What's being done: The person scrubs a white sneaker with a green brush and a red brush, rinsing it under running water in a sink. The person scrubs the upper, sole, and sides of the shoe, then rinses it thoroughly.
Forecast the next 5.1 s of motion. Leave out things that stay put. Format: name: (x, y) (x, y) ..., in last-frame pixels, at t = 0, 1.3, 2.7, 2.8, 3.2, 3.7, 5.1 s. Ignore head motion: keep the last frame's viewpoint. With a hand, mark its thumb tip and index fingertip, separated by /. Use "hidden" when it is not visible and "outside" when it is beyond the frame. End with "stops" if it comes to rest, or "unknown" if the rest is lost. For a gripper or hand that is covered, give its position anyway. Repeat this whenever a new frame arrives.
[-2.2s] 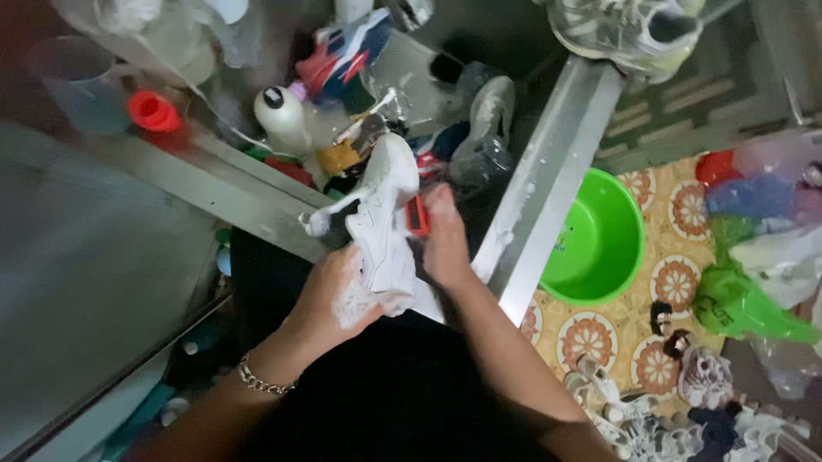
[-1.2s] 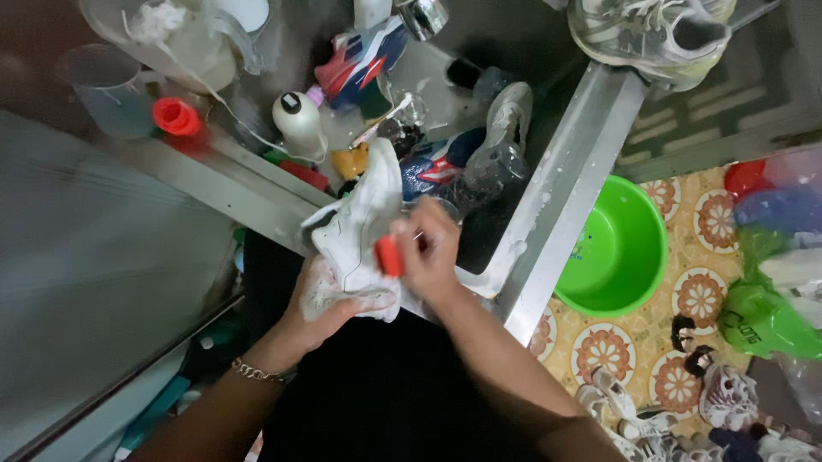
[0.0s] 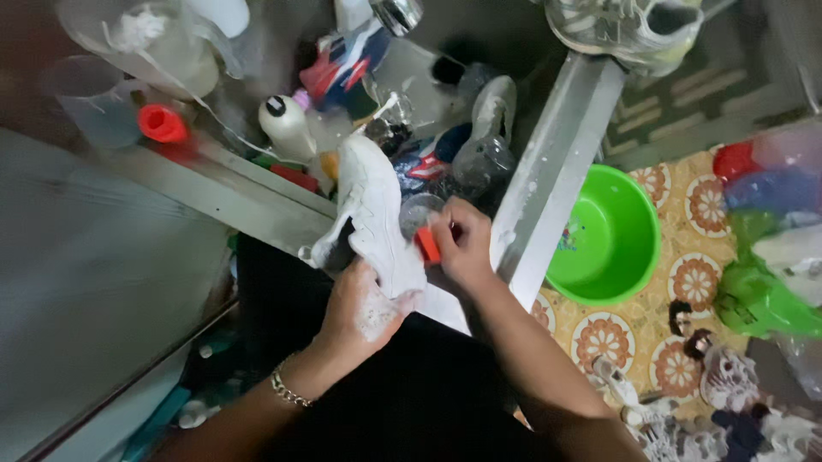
white sneaker: (376, 218) (368, 220) (359, 219) (367, 211) (368, 210) (366, 212) (387, 212)
red scrub brush: (426, 244) (397, 278) (445, 199) (450, 222) (444, 236) (452, 241) (479, 216)
left hand: (408, 295)/(386, 270) (400, 309)/(388, 303) (411, 276)/(386, 255) (418, 283)/(393, 258) (415, 288)/(401, 277) (412, 289)/(399, 272) (382, 237)/(384, 198)
right hand: (427, 224)/(437, 252) (406, 233)/(420, 254) (459, 196)/(442, 193) (473, 200)/(454, 215) (446, 216)/(450, 236) (455, 219)/(453, 240) (517, 197)/(503, 217)

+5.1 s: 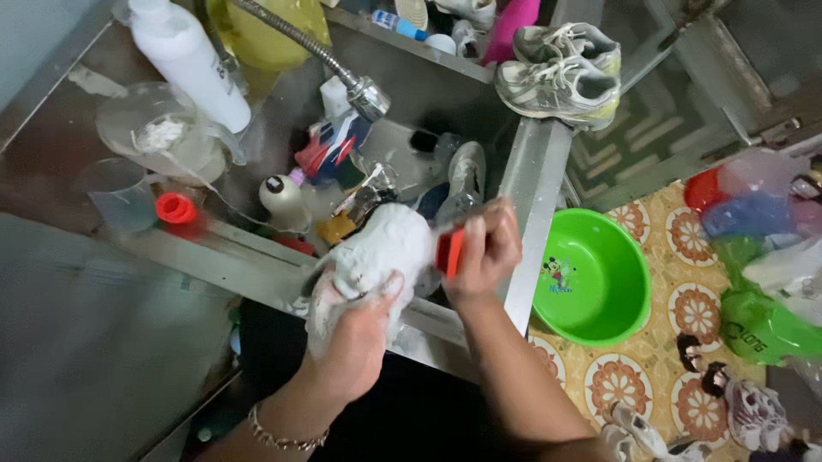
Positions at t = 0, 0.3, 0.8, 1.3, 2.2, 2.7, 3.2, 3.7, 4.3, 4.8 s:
white sneaker: (375, 259) (355, 255) (311, 254) (275, 298) (268, 401) (271, 390) (274, 386) (290, 333) (331, 275) (342, 273)
red scrub brush: (448, 252) (426, 236) (408, 260) (369, 258) (305, 309) (343, 285) (356, 271) (423, 264) (404, 300) (441, 253)
left hand: (372, 281)/(372, 248) (378, 273)/(365, 224) (315, 237)/(307, 228) (330, 331)/(332, 353) (354, 386)/(338, 367) (355, 393)/(333, 359) (357, 388)/(333, 356) (334, 388)/(324, 347) (403, 294)/(384, 290) (386, 311)/(362, 313)
right hand: (476, 232)/(470, 251) (451, 211)/(442, 235) (421, 239)/(420, 262) (382, 237)/(387, 262) (315, 260)/(331, 284) (346, 258)/(352, 280) (357, 249)/(368, 273) (430, 246)/(431, 268) (421, 256)/(430, 278) (458, 225)/(460, 247)

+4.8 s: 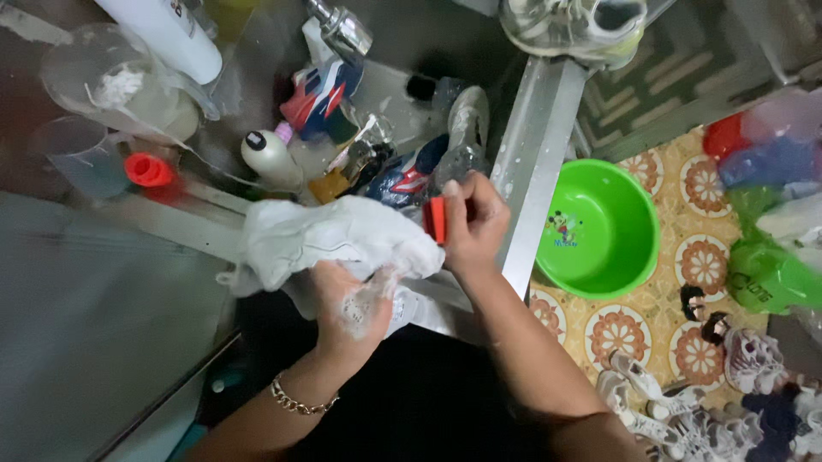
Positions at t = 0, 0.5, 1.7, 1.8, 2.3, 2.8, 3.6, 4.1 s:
white sneaker: (331, 241) (331, 244) (382, 226) (376, 224) (381, 224) (328, 217) (320, 251) (355, 224)
red scrub brush: (434, 219) (442, 232) (443, 199) (407, 239) (442, 198) (454, 210) (391, 186) (424, 190)
left hand: (378, 280)/(353, 282) (382, 279)/(355, 263) (404, 204)/(414, 217) (407, 190)/(417, 210) (377, 194)/(384, 201) (292, 208)/(310, 200) (326, 234)/(317, 244) (384, 289)/(357, 296)
right hand: (453, 188)/(455, 212) (456, 201)/(458, 227) (468, 163)/(467, 198) (446, 181)/(448, 214) (480, 160)/(466, 189) (475, 182)/(457, 199) (377, 183)/(379, 187) (408, 203)/(409, 198)

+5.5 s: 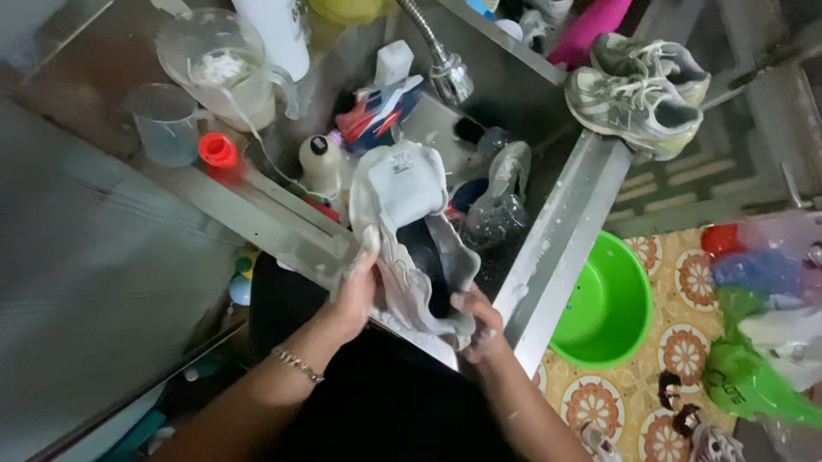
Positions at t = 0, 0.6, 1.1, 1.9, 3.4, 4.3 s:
white sneaker: (408, 241) (400, 238) (357, 225) (380, 217) (452, 148) (461, 149)
left hand: (340, 257)/(368, 230) (368, 230)/(380, 230) (314, 210)/(368, 219) (346, 205)/(369, 209) (439, 123)/(431, 112) (458, 118)/(448, 112)
right hand: (457, 301)/(443, 280) (428, 290)/(421, 268) (342, 82)/(351, 42) (403, 146)/(403, 140) (455, 163)/(463, 158) (464, 164)/(469, 153)

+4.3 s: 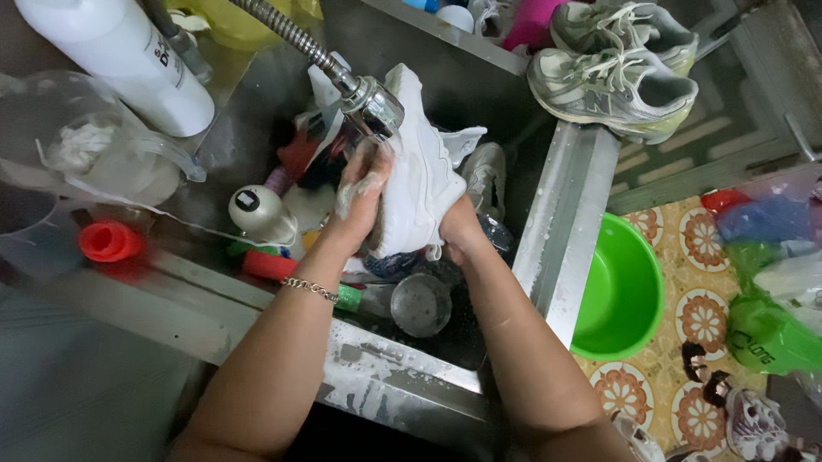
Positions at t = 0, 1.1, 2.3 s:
left hand: (400, 144)/(392, 134) (392, 133)/(370, 119) (349, 139)/(395, 183)
right hand: (423, 189)/(429, 171) (425, 179)/(432, 156) (435, 165)/(425, 165)

